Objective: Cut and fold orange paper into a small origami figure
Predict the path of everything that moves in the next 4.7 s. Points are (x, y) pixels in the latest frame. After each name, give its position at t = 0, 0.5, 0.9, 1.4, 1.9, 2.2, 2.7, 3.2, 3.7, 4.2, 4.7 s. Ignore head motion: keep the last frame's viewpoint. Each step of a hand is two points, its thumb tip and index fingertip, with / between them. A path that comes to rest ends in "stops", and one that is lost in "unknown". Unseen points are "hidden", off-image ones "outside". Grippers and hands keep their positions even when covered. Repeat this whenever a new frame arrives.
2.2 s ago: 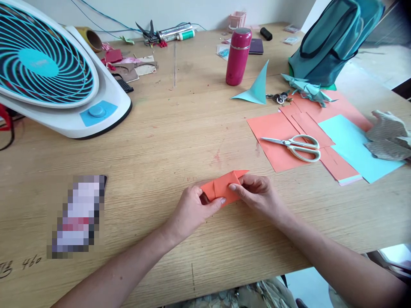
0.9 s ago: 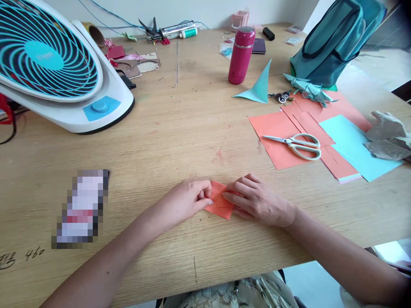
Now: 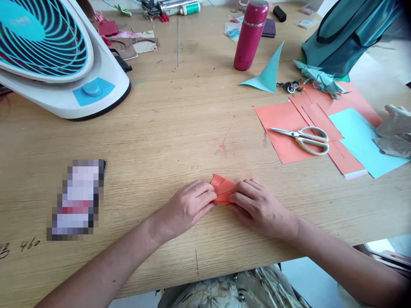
left hand: (213, 202)/(217, 204) (211, 199)/(213, 202) (208, 198)/(207, 202) (208, 195)/(206, 201) (209, 193)/(206, 198) (209, 192)/(206, 198) (206, 209)/(220, 202) (204, 212)/(221, 204) (205, 211)/(224, 204) (206, 213)/(224, 205) (202, 211)/(221, 202)
right hand: (233, 203)/(231, 207) (229, 198)/(232, 202) (230, 196)/(232, 202) (230, 192)/(232, 200) (232, 194)/(230, 201) (235, 202)/(225, 201) (237, 203)/(222, 198) (252, 207)/(233, 204) (249, 210)/(230, 202) (245, 210)/(228, 195) (247, 211)/(228, 200)

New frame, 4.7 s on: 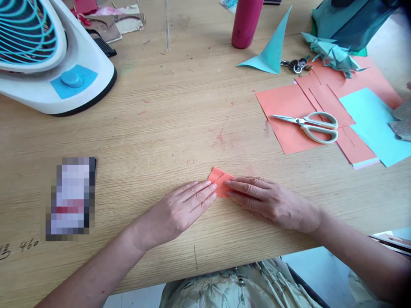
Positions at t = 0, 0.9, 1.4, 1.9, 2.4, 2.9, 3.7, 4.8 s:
left hand: (199, 207)/(219, 198) (196, 205)/(213, 198) (193, 205)/(211, 198) (187, 204)/(206, 198) (183, 202)/(201, 197) (208, 205)/(218, 204) (223, 189)/(222, 156) (220, 171)/(216, 176)
right hand: (246, 206)/(226, 196) (250, 212)/(230, 202) (251, 208)/(233, 201) (244, 207)/(228, 191) (243, 207)/(226, 192) (251, 197)/(234, 188) (234, 183)/(231, 175) (226, 174)/(231, 175)

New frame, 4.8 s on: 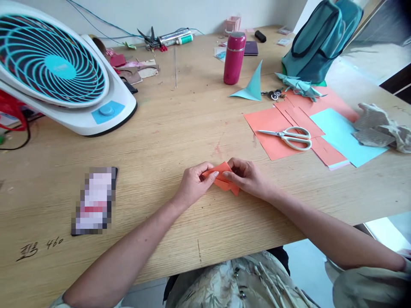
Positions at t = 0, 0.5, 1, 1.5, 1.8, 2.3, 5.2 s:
folded orange origami paper: (222, 177) (223, 176) (223, 187) (223, 181) (224, 188) (227, 192) (218, 165)
left hand: (217, 172)/(215, 178) (214, 170)/(215, 171) (208, 178)/(211, 177) (206, 188)/(219, 178) (208, 190)/(220, 182) (214, 188)/(218, 193) (190, 206)/(197, 200)
right hand: (222, 174)/(227, 176) (224, 170)/(225, 170) (227, 175)/(221, 178) (222, 169)/(220, 180) (220, 178)/(217, 185) (225, 179)/(218, 179) (231, 163)/(232, 169)

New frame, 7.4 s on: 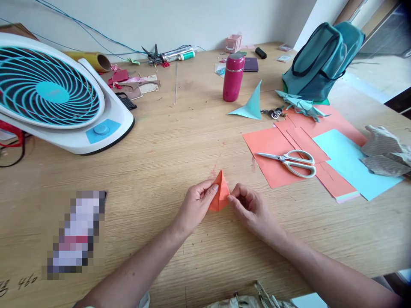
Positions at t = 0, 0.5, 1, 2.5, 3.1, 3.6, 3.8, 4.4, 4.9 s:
folded orange origami paper: (220, 192) (221, 219) (224, 224) (227, 224) (227, 224) (226, 225) (222, 222) (218, 218) (217, 219)
left hand: (220, 184)/(224, 191) (222, 212)/(227, 217) (219, 217)/(221, 220) (220, 222)/(217, 230) (219, 222)/(218, 230) (219, 222)/(219, 227) (216, 225)/(226, 225) (223, 275)/(227, 228) (224, 281)/(230, 231)
right hand: (227, 198)/(235, 208) (244, 224)/(241, 228) (240, 220)/(238, 226) (249, 230)/(239, 230) (258, 235)/(241, 235) (257, 237)/(247, 242) (258, 239)/(242, 241) (258, 249)/(242, 243) (253, 248)/(245, 245)

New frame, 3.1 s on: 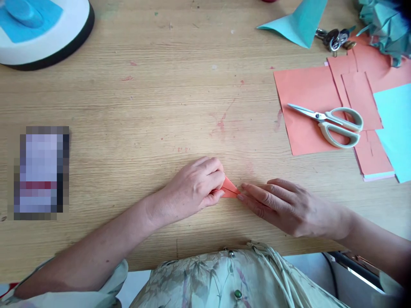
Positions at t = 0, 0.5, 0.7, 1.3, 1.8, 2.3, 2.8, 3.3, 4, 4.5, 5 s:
folded orange origami paper: (228, 188) (227, 189) (223, 185) (217, 181) (216, 181) (219, 181) (218, 181) (217, 181) (218, 180) (220, 183) (220, 182)
left hand: (220, 185)/(216, 194) (219, 185)/(218, 190) (215, 188)/(227, 190) (216, 232)/(227, 193) (216, 237)/(230, 195) (217, 233)/(230, 194) (214, 225)/(228, 193) (215, 227)/(225, 190) (218, 232)/(228, 191) (216, 233)/(225, 189) (211, 228)/(225, 188)
right hand: (263, 204)/(243, 201) (263, 207)/(247, 207) (263, 208)/(242, 206) (261, 218)/(241, 208) (253, 215)/(243, 209) (261, 214)/(241, 205) (262, 216)/(242, 205) (261, 218)/(242, 203) (245, 220)/(232, 199) (248, 221)/(237, 193) (244, 224)/(233, 194)

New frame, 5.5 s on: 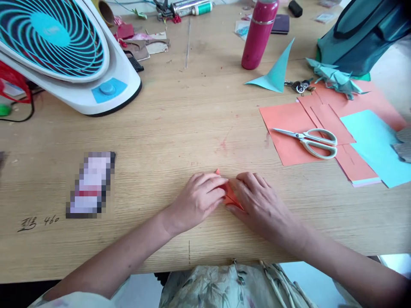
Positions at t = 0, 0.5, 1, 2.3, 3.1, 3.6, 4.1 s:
folded orange origami paper: (229, 192) (221, 189) (214, 169) (202, 153) (213, 156) (215, 164) (217, 164)
left hand: (223, 199)/(227, 194) (225, 196)/(220, 179) (215, 179)/(208, 164) (204, 148)/(196, 154) (215, 163)/(213, 165) (218, 169)/(214, 170) (220, 172)/(220, 174)
right hand: (232, 201)/(231, 189) (228, 197)/(226, 186) (212, 182)/(218, 165) (214, 175)/(222, 195) (213, 175)/(227, 186) (219, 167)/(226, 176) (221, 166)/(224, 175)

